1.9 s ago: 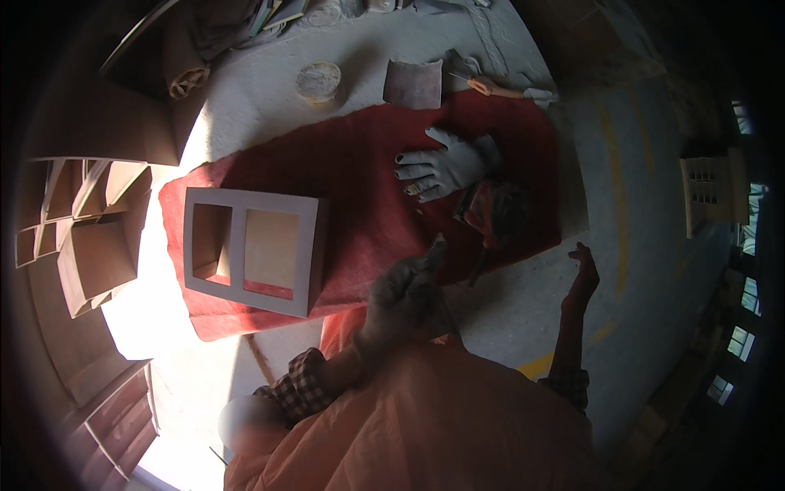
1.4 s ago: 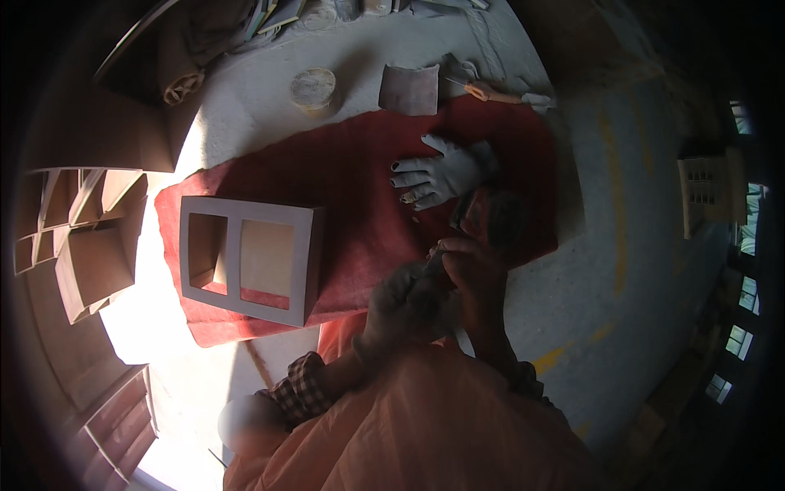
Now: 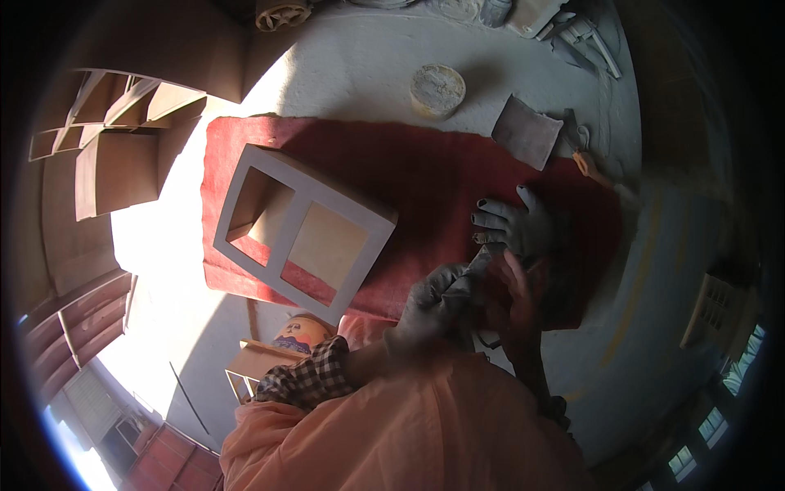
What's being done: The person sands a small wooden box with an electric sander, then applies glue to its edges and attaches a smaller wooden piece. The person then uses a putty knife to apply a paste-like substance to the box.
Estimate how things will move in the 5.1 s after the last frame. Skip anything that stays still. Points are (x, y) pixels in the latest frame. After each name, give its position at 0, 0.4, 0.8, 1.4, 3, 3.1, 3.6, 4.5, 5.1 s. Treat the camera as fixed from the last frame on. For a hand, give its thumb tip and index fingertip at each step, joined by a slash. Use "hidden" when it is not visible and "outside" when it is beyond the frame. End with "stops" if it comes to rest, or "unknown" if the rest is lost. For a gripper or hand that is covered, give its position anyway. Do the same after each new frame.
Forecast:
small metal putty blade: (480, 261) (469, 226) (498, 84) (461, 123) (432, 82) (435, 82) (439, 77) (449, 76) (503, 97)
round putty tub lid: (438, 88) (438, 88) (438, 88) (419, 71) (392, 97) (393, 97) (392, 97) (389, 95) (440, 85)
left hand: (463, 285)/(475, 276) (462, 258)/(473, 244) (457, 133)/(446, 66) (431, 93)/(424, 55) (425, 112)/(374, 81) (425, 111)/(373, 81) (423, 110)/(371, 82) (420, 112)/(369, 74) (451, 133)/(458, 79)
right hand: (492, 291)/(496, 276) (481, 228)/(468, 215) (484, 95)/(482, 78) (451, 132)/(459, 110) (441, 74)/(440, 78) (444, 74)/(439, 76) (449, 68)/(446, 68) (459, 69)/(457, 71) (513, 107)/(508, 106)

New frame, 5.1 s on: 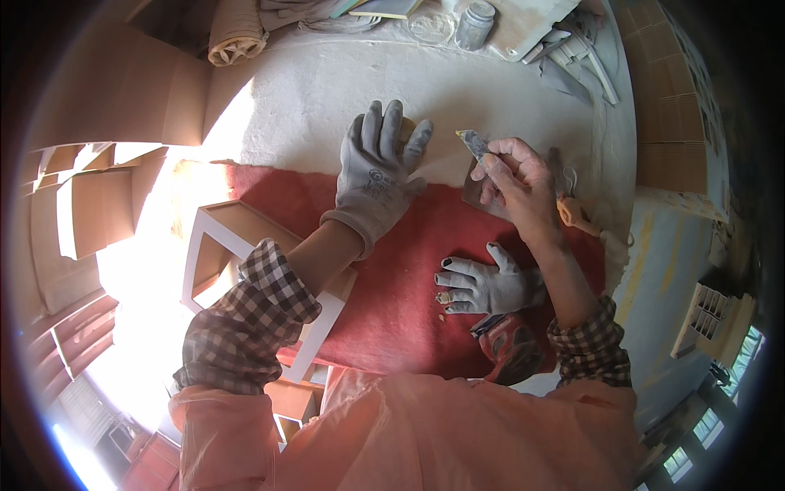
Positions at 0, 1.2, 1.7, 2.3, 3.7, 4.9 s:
small metal putty blade: (475, 145) (369, 308) (367, 308) (365, 303) (366, 303) (388, 295)
round putty tub lid: (402, 129) (383, 148) stops
left hand: (417, 181)/(424, 119) (252, 290)/(239, 269) (250, 291)/(239, 269) unknown
right hand: (485, 157)/(480, 155) (387, 320)/(370, 302) (390, 320)/(367, 303) (396, 314)/(367, 298) (392, 308)/(372, 296) (394, 302)/(387, 284)

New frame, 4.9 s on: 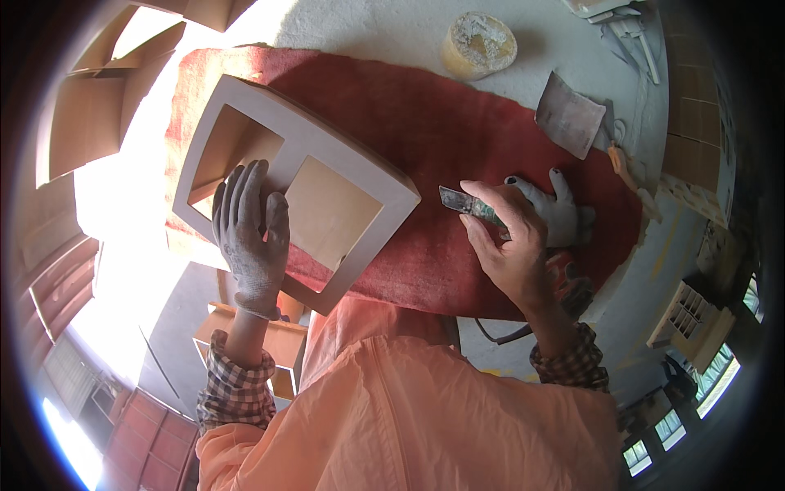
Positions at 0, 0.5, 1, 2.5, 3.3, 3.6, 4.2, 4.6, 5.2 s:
small metal putty blade: (461, 203) (452, 186) (545, 93) hidden hidden hidden hidden hidden hidden
round tub of putty: (477, 50) (477, 50) (477, 50) outside outside stops
gray work glove: (558, 212) (558, 212) (558, 212) (558, 212) (558, 212) (558, 212) (551, 217) (434, 301) (496, 328)
right hand: (465, 213)/(465, 188) (422, 197)/(441, 194) (527, 100)/(520, 94) outside (605, 279)/(606, 275) (601, 279)/(605, 272) (583, 209)/(588, 208) (489, 325)/(481, 297) (545, 240)/(492, 207)

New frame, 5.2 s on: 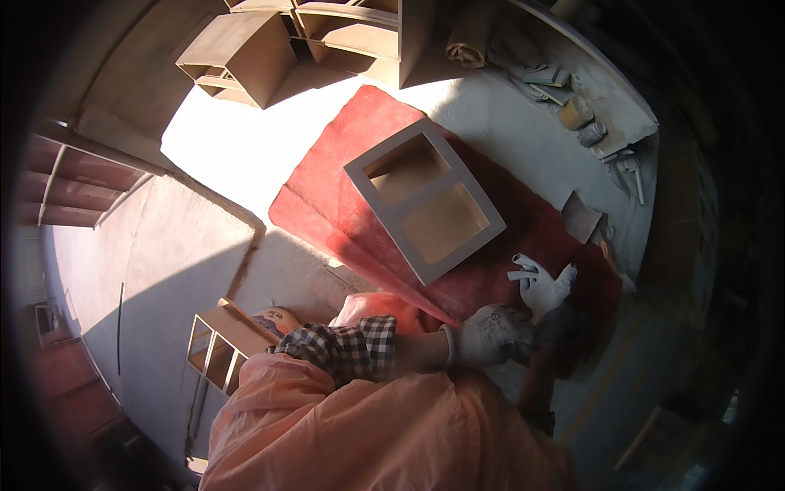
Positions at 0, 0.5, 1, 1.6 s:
small wooden box with two openings: (426, 200) (426, 200) (416, 200) (181, 185)
gray work glove: (543, 291) (555, 294) (545, 303) (285, 96)
left hand: (521, 354)/(526, 344) (451, 287)/(451, 276) (406, 215)/(418, 213) (171, 225)/(188, 214)
right hand: (562, 270)/(534, 249) (559, 260)/(551, 246) (543, 289)/(542, 274) (263, 78)/(256, 87)

